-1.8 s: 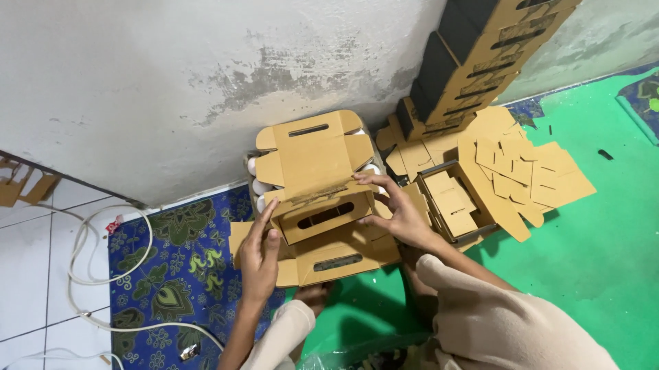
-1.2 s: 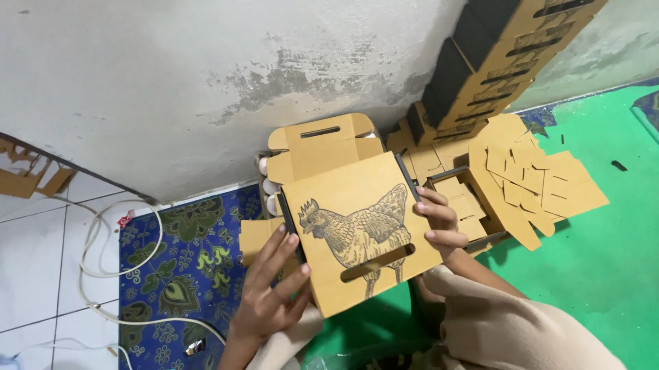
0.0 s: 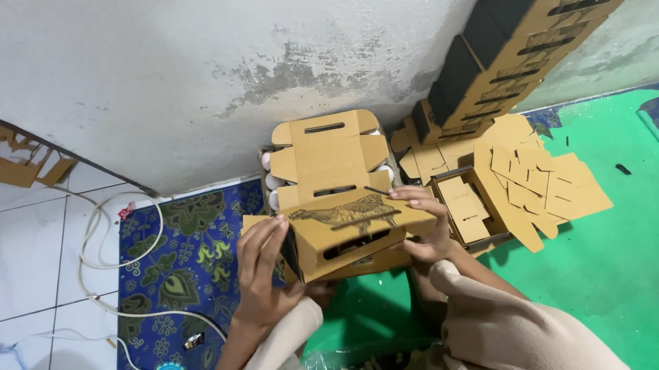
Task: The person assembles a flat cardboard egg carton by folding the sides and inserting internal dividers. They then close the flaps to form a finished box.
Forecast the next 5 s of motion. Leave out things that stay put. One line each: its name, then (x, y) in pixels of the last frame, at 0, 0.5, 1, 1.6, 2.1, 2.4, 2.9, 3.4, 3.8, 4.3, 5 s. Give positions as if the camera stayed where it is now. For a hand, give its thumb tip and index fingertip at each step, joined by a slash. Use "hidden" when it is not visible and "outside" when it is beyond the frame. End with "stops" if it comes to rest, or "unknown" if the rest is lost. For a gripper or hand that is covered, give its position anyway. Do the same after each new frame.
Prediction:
chicken-printed cardboard egg box: (352, 232) (344, 236) (344, 238) (351, 245) (354, 248) (355, 248) (355, 249) (348, 239) (346, 239) (346, 244) (346, 247)
left hand: (308, 273)/(285, 226) (315, 264)/(281, 212) (318, 265)/(279, 212) (323, 288)/(285, 243) (325, 295)/(293, 260) (324, 295)/(299, 269) (321, 293)/(295, 259) (314, 275)/(280, 217) (310, 269)/(285, 220) (310, 273)/(289, 231) (312, 275)/(293, 235)
right hand: (394, 244)/(411, 206) (393, 252)/(395, 200) (392, 253)/(398, 203) (397, 258)/(407, 209) (399, 260)/(408, 211) (401, 263)/(409, 214) (403, 262)/(410, 213) (398, 251)/(399, 195) (395, 250)/(393, 197) (396, 252)/(394, 208) (396, 255)/(396, 212)

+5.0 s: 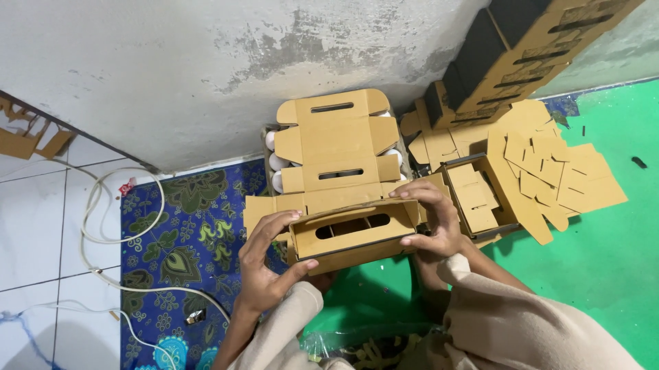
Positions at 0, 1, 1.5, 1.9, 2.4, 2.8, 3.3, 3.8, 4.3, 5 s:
chicken-printed cardboard egg box: (352, 232) (352, 233) (352, 232) (352, 234) (354, 230) (354, 228) (355, 225) (355, 222) (358, 213) (361, 214)
left hand: (316, 259)/(297, 218) (316, 261)/(301, 227) (316, 265)/(305, 241) (316, 266)/(306, 246) (318, 263)/(310, 240) (329, 260)/(318, 226) (330, 256)/(319, 216) (333, 253)/(317, 216) (349, 272)/(306, 191) (340, 254)/(306, 187)
right hand: (402, 242)/(406, 198) (403, 245)/(407, 210) (404, 250)/(410, 222) (404, 251)/(408, 227) (404, 246)/(406, 227) (404, 240)/(406, 219) (397, 242)/(395, 216) (394, 236)/(394, 211) (404, 212)/(388, 163) (397, 239)/(391, 167)

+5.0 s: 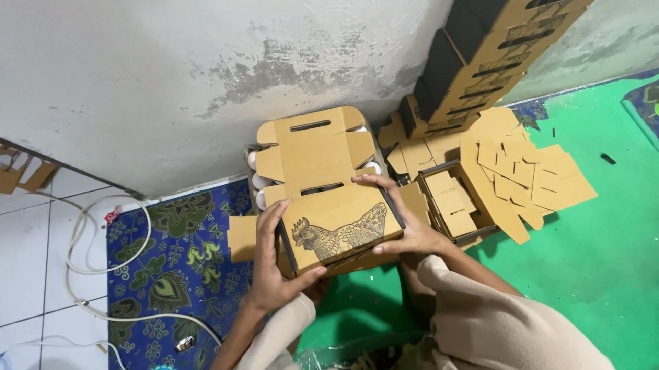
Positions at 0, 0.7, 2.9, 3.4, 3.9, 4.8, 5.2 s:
left hand: (321, 267)/(284, 204) (320, 232)/(295, 191) (237, 227)/(232, 216) (241, 239)/(230, 230) (251, 232)/(246, 220) (279, 233)/(260, 214) (263, 229)/(264, 222)
right hand: (375, 248)/(366, 179) (366, 251)/(355, 187) unknown

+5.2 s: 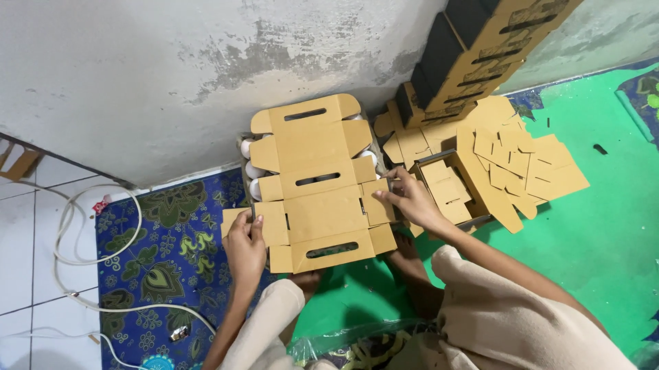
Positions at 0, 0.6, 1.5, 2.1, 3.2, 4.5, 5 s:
left hand: (254, 218)/(255, 211) (256, 208)/(259, 218) (263, 204)/(265, 217) (259, 205)/(262, 211) (296, 233)/(259, 191) (264, 236)/(271, 220) (287, 266)/(285, 240)
right hand: (377, 196)/(382, 180) (379, 191)/(382, 180) (383, 184)/(386, 180) (381, 187)/(385, 181) (368, 233)/(373, 176) (393, 243)/(373, 240) (378, 228)/(373, 230)

